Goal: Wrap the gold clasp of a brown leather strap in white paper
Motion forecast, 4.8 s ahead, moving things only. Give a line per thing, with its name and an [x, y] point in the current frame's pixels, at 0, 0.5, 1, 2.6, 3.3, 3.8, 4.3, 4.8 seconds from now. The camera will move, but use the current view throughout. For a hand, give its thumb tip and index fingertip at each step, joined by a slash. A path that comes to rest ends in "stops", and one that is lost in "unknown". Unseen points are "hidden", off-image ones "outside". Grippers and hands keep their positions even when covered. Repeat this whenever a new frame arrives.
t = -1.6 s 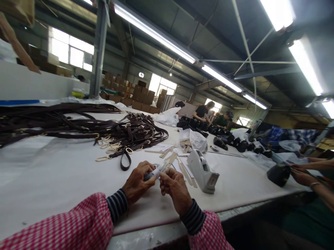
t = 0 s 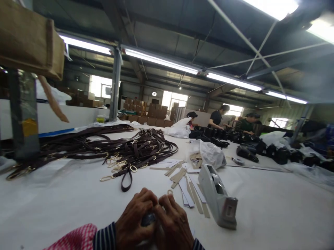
brown leather strap with gold clasps: hidden hidden hidden hidden hidden [139, 175] [142, 180] [150, 180]
right hand: [160, 221]/[154, 216] [160, 217]/[159, 214] [160, 223]/[159, 223] unknown

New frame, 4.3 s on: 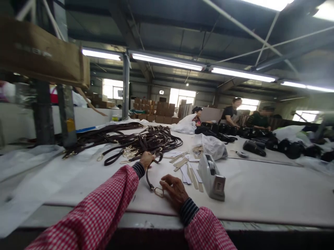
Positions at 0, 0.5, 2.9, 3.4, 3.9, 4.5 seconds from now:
long white paper sleeve: hidden hidden [155, 209] [209, 221] outside [153, 226]
left hand: [160, 149]/[159, 151] [111, 182]/[112, 177] [140, 173]/[139, 163] outside/[199, 225] outside/[188, 248] [157, 226]/[151, 238]

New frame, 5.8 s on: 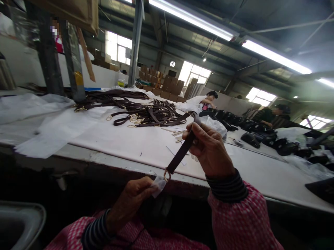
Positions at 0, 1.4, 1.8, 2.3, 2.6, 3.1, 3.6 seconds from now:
brown leather strap with gold clasps: [191, 135] [191, 138] [195, 138] [183, 151] [175, 159] [179, 152] [178, 156]
long white paper sleeve: [158, 187] [161, 178] [162, 182] [161, 183] [161, 185] [152, 188] [162, 175]
left hand: [158, 187]/[156, 196] [160, 170]/[163, 182] [171, 163]/[174, 178] [173, 160]/[176, 172] [169, 168]/[166, 186] [166, 163]/[169, 181] [180, 168]/[179, 170]
right hand: [193, 124]/[188, 128] [195, 129]/[190, 133] [193, 137]/[189, 138] [181, 158]/[176, 154] [180, 147]/[166, 153] [188, 141]/[180, 140] [181, 159]/[175, 151]

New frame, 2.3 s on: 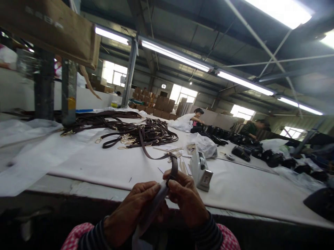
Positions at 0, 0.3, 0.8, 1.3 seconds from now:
brown leather strap with gold clasps: [172, 174] [164, 183] [166, 176] [166, 180]
long white paper sleeve: [150, 213] [149, 215] [139, 221] [149, 203]
left hand: [162, 184]/[166, 198] [157, 195]/[155, 216] [154, 189]/[158, 210] [168, 194]/[168, 196]
right hand: [169, 182]/[165, 178] [170, 169]/[156, 177] [173, 164]/[167, 163] [169, 183]/[164, 175]

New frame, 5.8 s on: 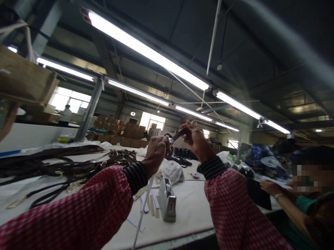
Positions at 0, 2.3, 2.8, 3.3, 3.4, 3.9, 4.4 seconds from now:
brown leather strap with gold clasps: [170, 141] [181, 242] [178, 218] [156, 249] [157, 249] outside outside
long white paper sleeve: hidden [176, 241] [180, 225] outside outside outside outside
right hand: [185, 117]/[183, 127] outside/[173, 238] [188, 227]/[181, 218] outside [166, 249]/outside outside [167, 247]/outside

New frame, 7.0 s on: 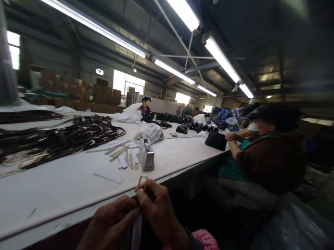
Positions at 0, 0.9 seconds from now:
brown leather strap with gold clasps: [139, 205] [132, 211]
long white paper sleeve: [137, 231] [130, 240]
left hand: [141, 211]/[140, 215] [132, 213]/[134, 218]
right hand: [137, 190]/[137, 198] [134, 194]/[137, 205]

